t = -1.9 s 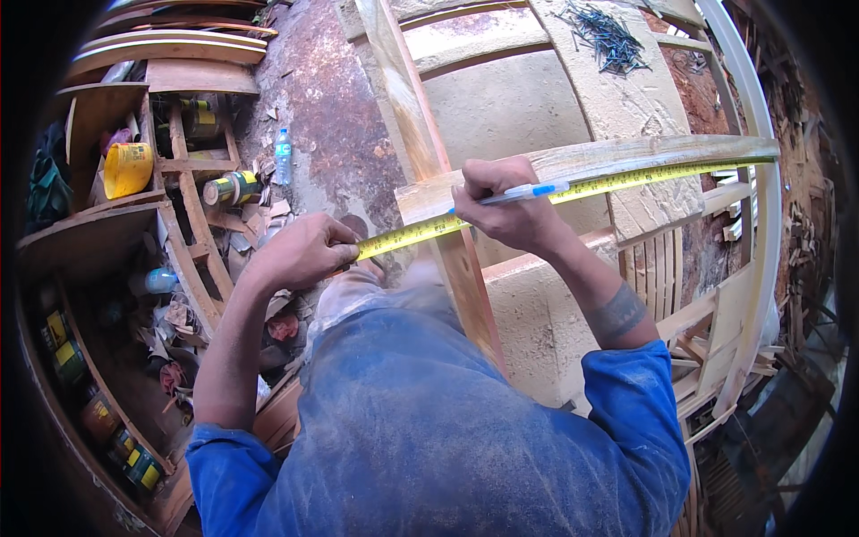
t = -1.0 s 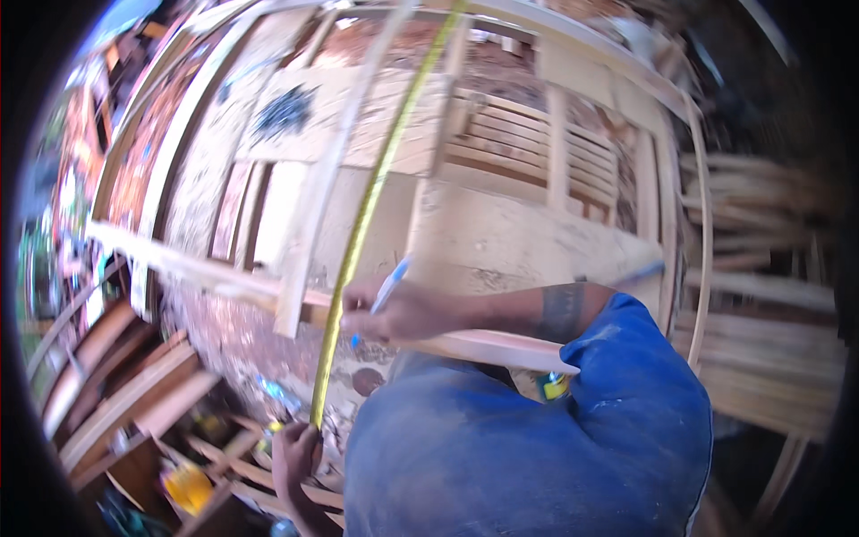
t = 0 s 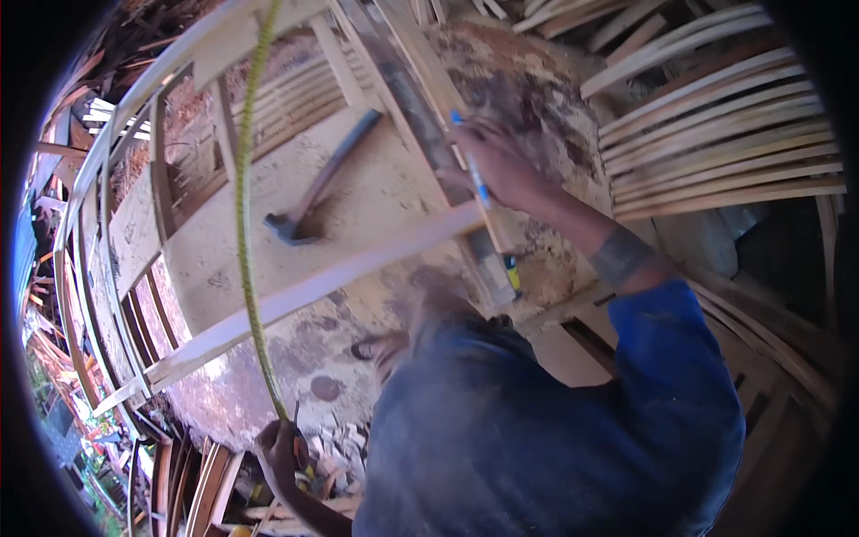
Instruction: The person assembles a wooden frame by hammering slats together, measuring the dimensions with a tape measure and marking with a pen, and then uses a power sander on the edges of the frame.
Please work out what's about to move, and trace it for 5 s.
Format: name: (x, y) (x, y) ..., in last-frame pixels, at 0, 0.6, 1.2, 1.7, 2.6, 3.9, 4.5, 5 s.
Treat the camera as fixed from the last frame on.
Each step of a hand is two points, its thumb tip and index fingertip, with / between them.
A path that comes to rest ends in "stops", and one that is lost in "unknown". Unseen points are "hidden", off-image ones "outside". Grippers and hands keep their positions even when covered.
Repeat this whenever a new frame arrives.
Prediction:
orange and black tape measure with yellow blade: (297, 448) (353, 431) (397, 466) (480, 343) (555, 281) (543, 264) (535, 275) (535, 275)
blue and white pen: (472, 164) (640, 207) (666, 162) (543, 55) hidden hidden (492, 137) (487, 158)
left hand: (286, 425)/(293, 436) (335, 395)/(346, 407) (377, 440)/(368, 437) (484, 356)/(490, 359) (558, 312)/(554, 318) (544, 289)/(541, 296) (539, 286)/(539, 295) (540, 287)/(532, 291)
right hand: (450, 166)/(455, 139) (621, 193)/(626, 186) (649, 145)/(655, 135) (513, 46)/(504, 57) outside/(401, 6) outside (491, 177)/(487, 168) (496, 204)/(493, 179)

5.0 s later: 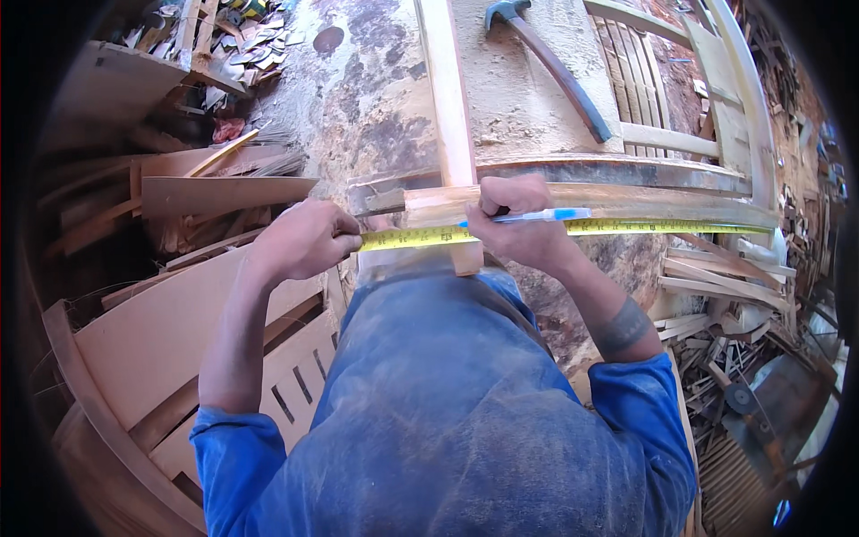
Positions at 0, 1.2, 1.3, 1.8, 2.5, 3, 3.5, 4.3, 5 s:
orange and black tape measure with yellow blade: (369, 242) (355, 250) (322, 245) (123, 187) (201, 31) hidden outside outside outside
blue and white pen: (530, 216) (597, 219) (690, 256) (416, 36) (223, 6) hidden hidden outside outside
left hand: (353, 242)/(352, 234) (338, 252)/(337, 249) (306, 247)/(308, 243) (166, 210)/(172, 205) outside unknown
right hand: (470, 209)/(502, 214) (571, 178)/(566, 189) (692, 195)/(670, 191) (808, 229)/(778, 191) (212, 14)/(235, 8) unknown

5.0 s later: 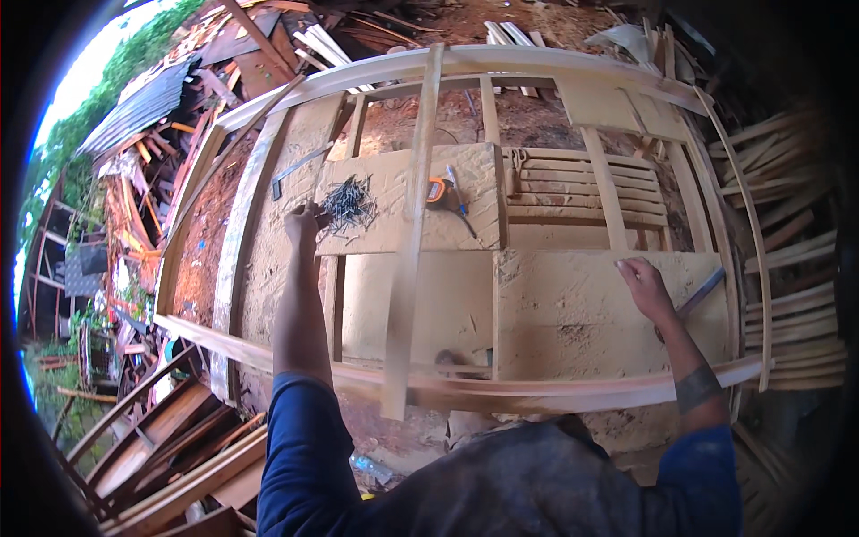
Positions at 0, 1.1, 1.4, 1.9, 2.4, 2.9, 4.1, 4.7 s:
claw hammer with wooden handle: (695, 298) (685, 309) (676, 324) (661, 360) (646, 344) (597, 333) (438, 377) (583, 350)
small bunch of dark nails: (322, 217) (569, 304) (549, 368) (402, 437) (376, 402) (379, 400) (385, 402) hidden
left hand: (311, 199)/(317, 206) (573, 309)/(573, 306) (550, 366)/(550, 361) (380, 435)/(386, 436) (371, 397)/(371, 394) (375, 401)/(371, 396) (379, 399)/(373, 390) (341, 393)/(348, 387)
right hand: (621, 266)/(622, 267) (696, 306)/(694, 296) (681, 327)/(683, 331) (664, 353)/(672, 364) (651, 341)/(659, 355) (620, 363)/(612, 354) (472, 378)/(473, 359) (598, 361)/(599, 363)

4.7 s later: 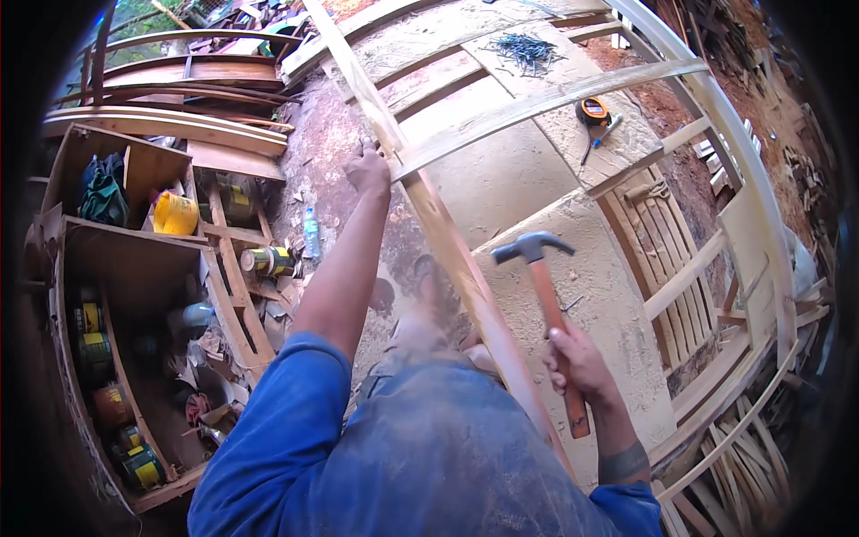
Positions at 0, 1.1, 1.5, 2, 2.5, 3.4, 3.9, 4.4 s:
claw hammer with wooden handle: (552, 311) (530, 295) (520, 280) (445, 79) (431, 140) (469, 280) (411, 207) (457, 457)
left hand: (366, 138)/(374, 143) (358, 141)/(363, 144) (360, 139)/(367, 145) (363, 145)/(370, 147) (369, 140)/(377, 142) (380, 119)/(385, 105) (373, 116)/(378, 105) (393, 331)/(391, 333)
right hand: (549, 333)/(546, 339) (531, 316)/(528, 319) (520, 305)/(522, 307) (428, 175)/(448, 153) (447, 195)/(460, 187) (382, 239)/(406, 213) (410, 261)/(427, 257) (439, 482)/(451, 477)

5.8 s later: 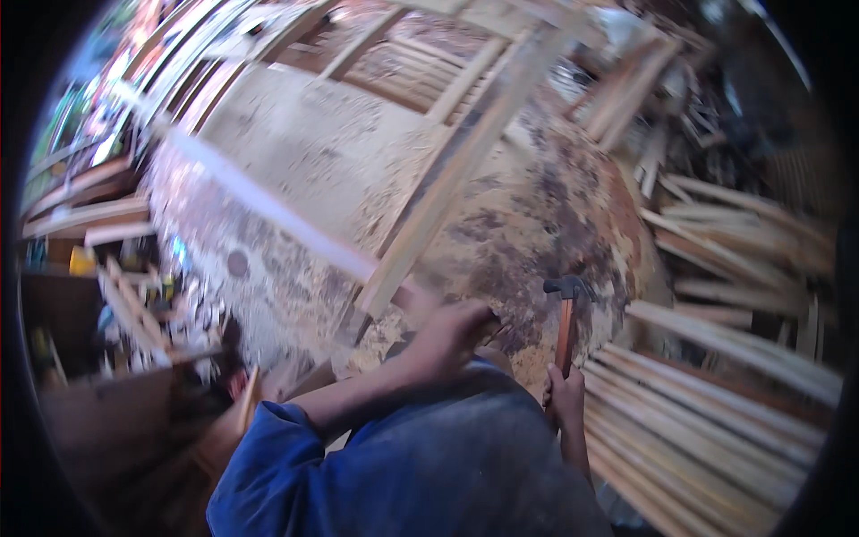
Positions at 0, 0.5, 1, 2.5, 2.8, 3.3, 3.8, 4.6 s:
claw hammer with wooden handle: (565, 336) (574, 261) (502, 271) (528, 283) (497, 303) (499, 302) (503, 299) (490, 235)
small bunch of dark nails: (494, 326) (366, 286) hidden hidden hidden hidden hidden hidden
left hand: (494, 338)/(494, 329) (363, 288)/(363, 283) (373, 290)/(370, 277) (294, 284)/(290, 268) (319, 250)/(307, 247) (319, 252)/(311, 250) stops
right hand: (552, 363)/(553, 375) (592, 296)/(592, 296) (543, 306)/(539, 290) (546, 303)/(545, 307) (511, 313)/(518, 320) (506, 304)/(511, 312) (506, 307)/(512, 315) (539, 297)/(537, 269)

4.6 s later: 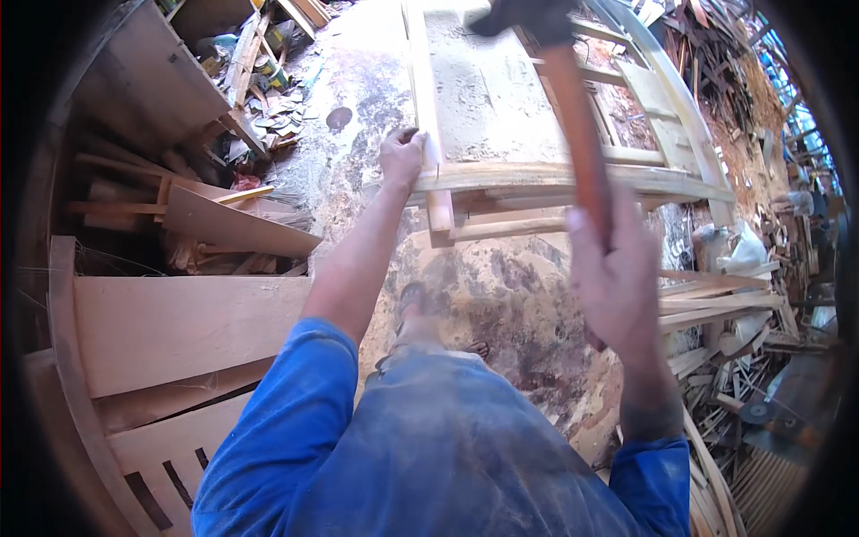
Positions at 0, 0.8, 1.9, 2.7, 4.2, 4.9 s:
claw hammer with wooden handle: (577, 141) (500, 212) (544, 111) (502, 207) (510, 154) (481, 195)
left hand: (422, 134)/(420, 130) (434, 131)/(430, 128) (420, 135)/(418, 135) (426, 134)/(425, 131) (467, 461)/(468, 463) (356, 395)/(360, 396)
right hand: (570, 213)/(581, 207) (521, 243)/(532, 243) (574, 162)/(595, 172) (519, 235)/(532, 235) (534, 187)/(536, 163) (491, 228)/(499, 220)

